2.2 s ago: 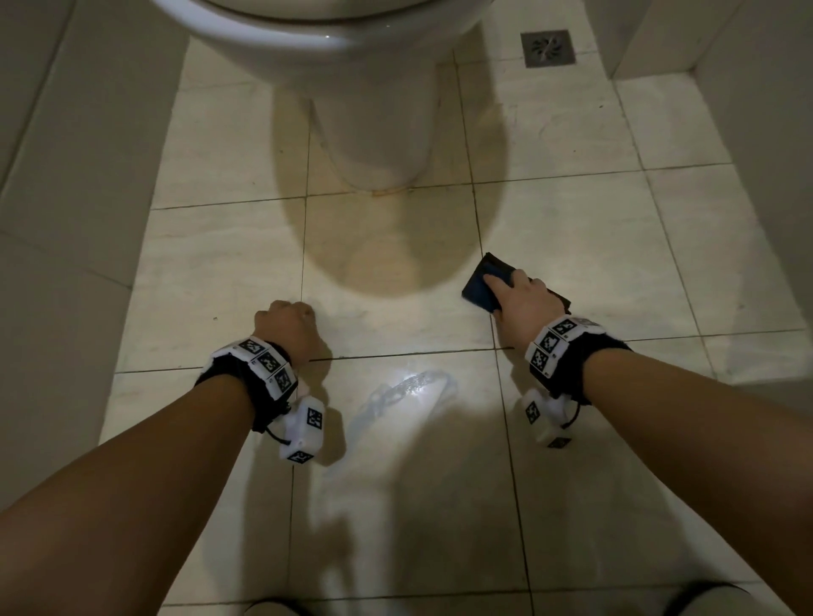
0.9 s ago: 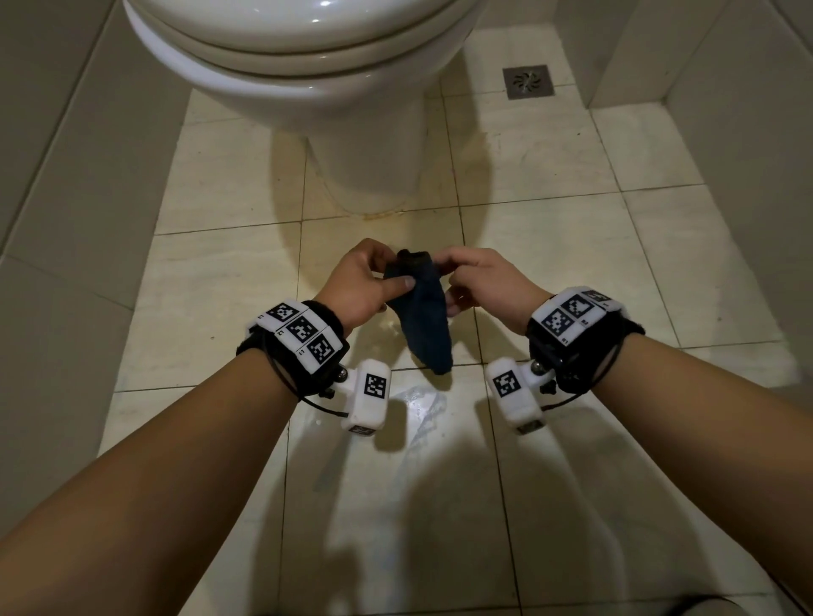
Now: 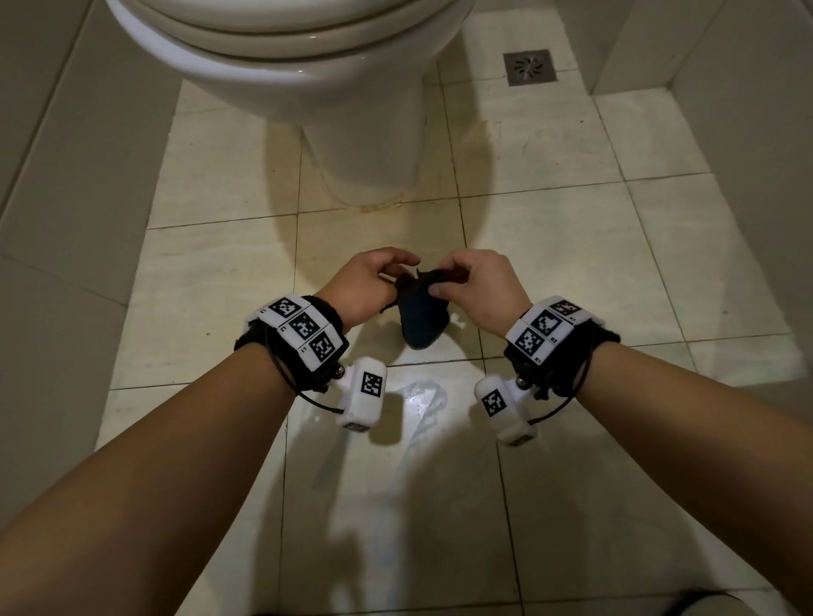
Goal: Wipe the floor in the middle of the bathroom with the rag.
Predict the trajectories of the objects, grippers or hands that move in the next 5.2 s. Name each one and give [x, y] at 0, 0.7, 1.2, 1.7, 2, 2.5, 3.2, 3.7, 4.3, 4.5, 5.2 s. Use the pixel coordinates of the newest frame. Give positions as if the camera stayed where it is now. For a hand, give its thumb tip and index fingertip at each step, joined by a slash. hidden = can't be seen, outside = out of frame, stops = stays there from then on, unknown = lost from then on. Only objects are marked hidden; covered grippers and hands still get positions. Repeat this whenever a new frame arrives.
dark blue rag: [420, 306] [431, 261] [436, 272] [398, 269] [399, 279] [404, 280] [361, 344] [429, 407] [557, 451] [553, 468] [544, 469]
left hand: [396, 294]/[420, 264] [408, 269]/[407, 227] [412, 268]/[412, 262] [385, 248]/[395, 242] [383, 261]/[395, 256] [380, 268]/[399, 251] [326, 338]/[327, 297] [387, 396]/[384, 364] [422, 460]/[413, 419] [418, 469]/[407, 433] [404, 476]/[397, 431]
right hand: [431, 289]/[433, 278] [438, 219]/[432, 216] [437, 216]/[431, 212] [411, 258]/[399, 236] [420, 268]/[393, 250] [431, 273]/[415, 244] [371, 359]/[373, 342] [441, 426]/[449, 411] [566, 452]/[579, 439] [567, 467]/[576, 449] [540, 474]/[541, 429]

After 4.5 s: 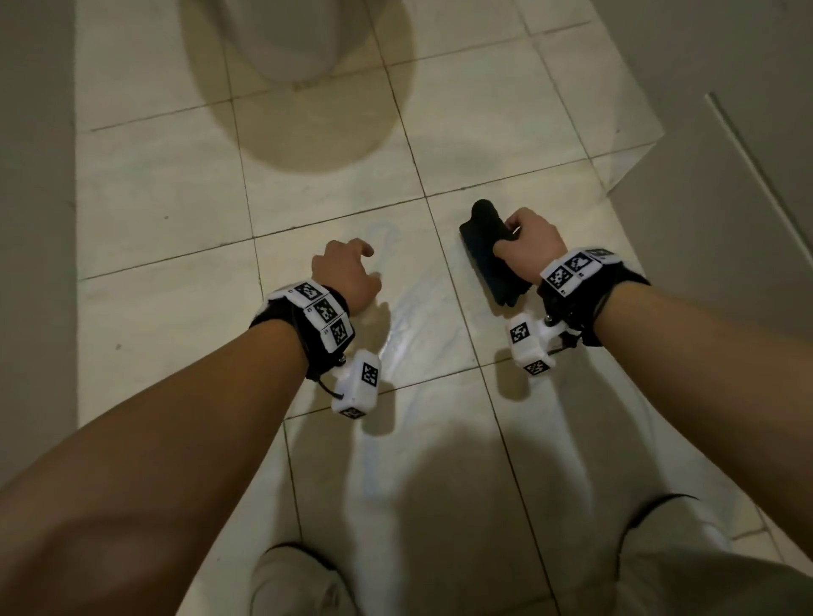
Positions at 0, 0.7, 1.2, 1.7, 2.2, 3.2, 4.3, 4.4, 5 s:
dark blue rag: [489, 251] [486, 269] [470, 282] [561, 268] [501, 297] [605, 283] [562, 281] [596, 276] [495, 296]
left hand: [379, 272]/[367, 251] [371, 293]/[359, 261] [377, 300]/[366, 265] [377, 301]/[366, 265] [376, 300]/[365, 265] [377, 300]/[366, 265] [412, 305]/[410, 268] stops
right hand: [498, 244]/[505, 233] [482, 271]/[480, 240] [466, 309]/[459, 263] [549, 276]/[548, 241] [492, 305]/[489, 268] [593, 302]/[595, 255] [558, 306]/[549, 263] [590, 298]/[585, 256] [489, 308]/[484, 273]

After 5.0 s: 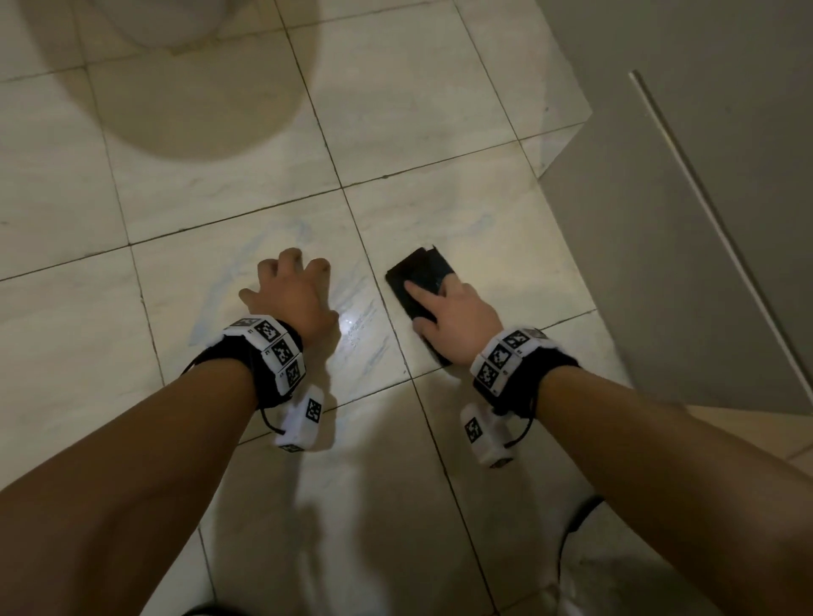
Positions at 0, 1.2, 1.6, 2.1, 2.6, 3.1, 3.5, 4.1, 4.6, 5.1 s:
dark blue rag: [426, 300] [509, 209] [456, 214] [379, 217] [505, 197] [475, 214] [401, 276] [550, 267] [443, 270] [411, 256]
left hand: [331, 317]/[326, 273] [337, 315]/[325, 270] [335, 313]/[325, 270] [335, 313]/[325, 266] [334, 317]/[326, 265] [334, 313]/[327, 266] [335, 313]/[327, 266] [335, 314]/[327, 270] [283, 289]/[270, 250] [135, 343]/[126, 313]
right hand: [419, 314]/[412, 275] [497, 209]/[500, 177] [445, 214]/[443, 183] [370, 223]/[361, 191] [492, 197]/[497, 165] [461, 213]/[462, 183] [387, 282]/[382, 245] [536, 267]/[541, 233] [433, 274]/[429, 238] [394, 260]/[391, 225]

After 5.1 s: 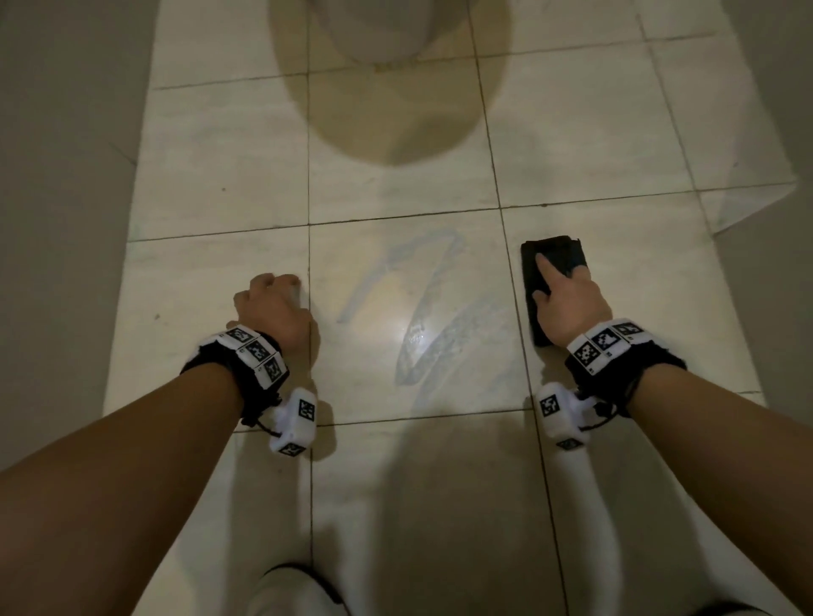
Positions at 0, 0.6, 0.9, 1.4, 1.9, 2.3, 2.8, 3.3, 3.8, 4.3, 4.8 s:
dark blue rag: [555, 287] [490, 223] [452, 222] [427, 270] [411, 219] [385, 228] [339, 314] [350, 242] [358, 245] [460, 286] [526, 289]
left hand: [299, 309]/[295, 282] [300, 302]/[296, 273] [301, 301]/[297, 272] [303, 297]/[295, 269] [294, 302]/[292, 270] [296, 305]/[293, 272] [291, 309]/[288, 267] [285, 313]/[284, 273] [287, 316]/[287, 274] [301, 304]/[301, 277] [322, 324]/[314, 279]
right hand: [537, 287]/[541, 252] [483, 226]/[475, 196] [447, 228]/[431, 198] [429, 284]/[407, 254] [406, 227]/[390, 200] [380, 237]/[362, 209] [346, 336]/[315, 304] [349, 254]/[330, 226] [352, 253]/[336, 225] [451, 296]/[438, 258] [512, 295]/[510, 256]

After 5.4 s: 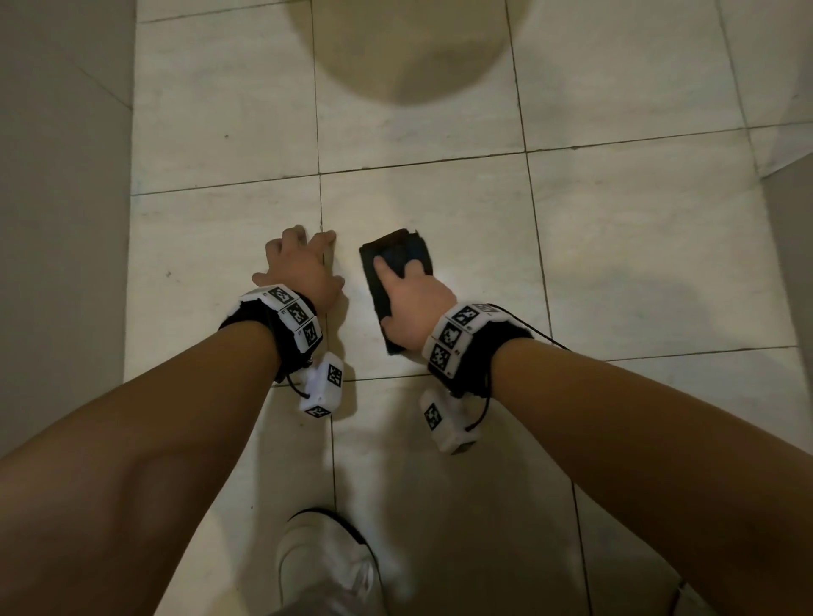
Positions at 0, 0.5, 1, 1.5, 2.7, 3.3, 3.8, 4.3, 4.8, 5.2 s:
dark blue rag: [399, 287] [453, 289] [552, 294] [505, 308] [501, 296] [345, 287] [519, 190] [397, 180] [373, 255] [449, 263]
left hand: [337, 278]/[328, 232] [337, 278]/[328, 237] [337, 286]/[331, 249] [325, 292]/[323, 249] [317, 301]/[315, 249] [315, 288]/[304, 239] [312, 295]/[314, 242] [315, 294]/[312, 246] [319, 292]/[303, 239] [360, 310]/[356, 268]
right hand: [388, 317]/[382, 253] [436, 321]/[433, 255] [533, 325]/[540, 254] [486, 352]/[487, 272] [480, 340]/[482, 260] [329, 332]/[324, 256] [483, 224]/[512, 147] [396, 198]/[381, 175] [375, 278]/[349, 249] [466, 296]/[435, 259]

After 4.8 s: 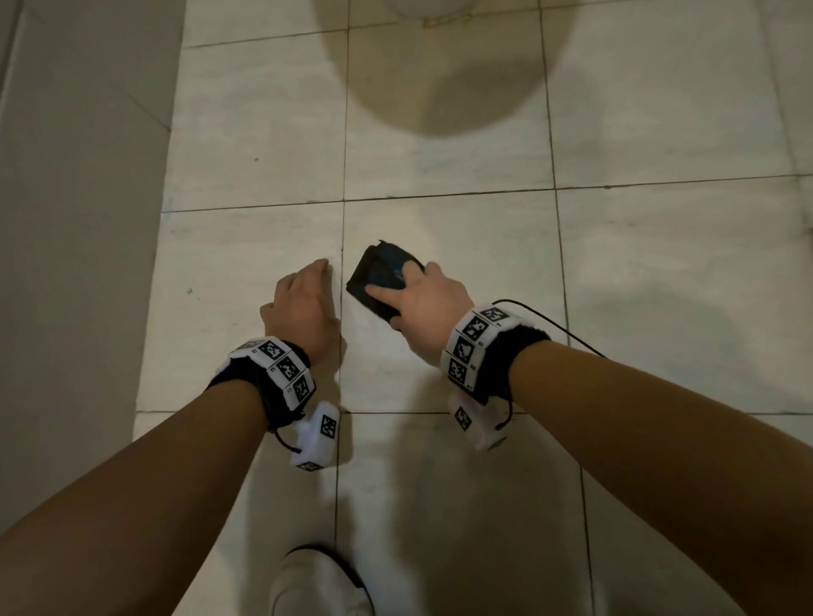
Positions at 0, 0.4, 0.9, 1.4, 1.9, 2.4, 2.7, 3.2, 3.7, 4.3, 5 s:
dark blue rag: [390, 286] [468, 299] [697, 482] outside [686, 540] outside outside outside [623, 599] [626, 476] [793, 505]
left hand: [333, 319]/[321, 265] [373, 342]/[372, 298] [503, 559]/[479, 471] outside/[464, 596] [498, 581]/[479, 528] outside/[489, 573] outside/[489, 581] outside/[495, 574] [522, 579]/[508, 521] [526, 557]/[509, 502] [525, 556]/[510, 499]
right hand: [390, 310]/[366, 278] [483, 334]/[453, 294] [714, 478]/[676, 404] outside/[712, 564] [699, 549]/[693, 486] outside/[676, 575] outside/[641, 585] outside/[633, 571] outside/[602, 551] [595, 496]/[604, 433] [758, 507]/[793, 449]

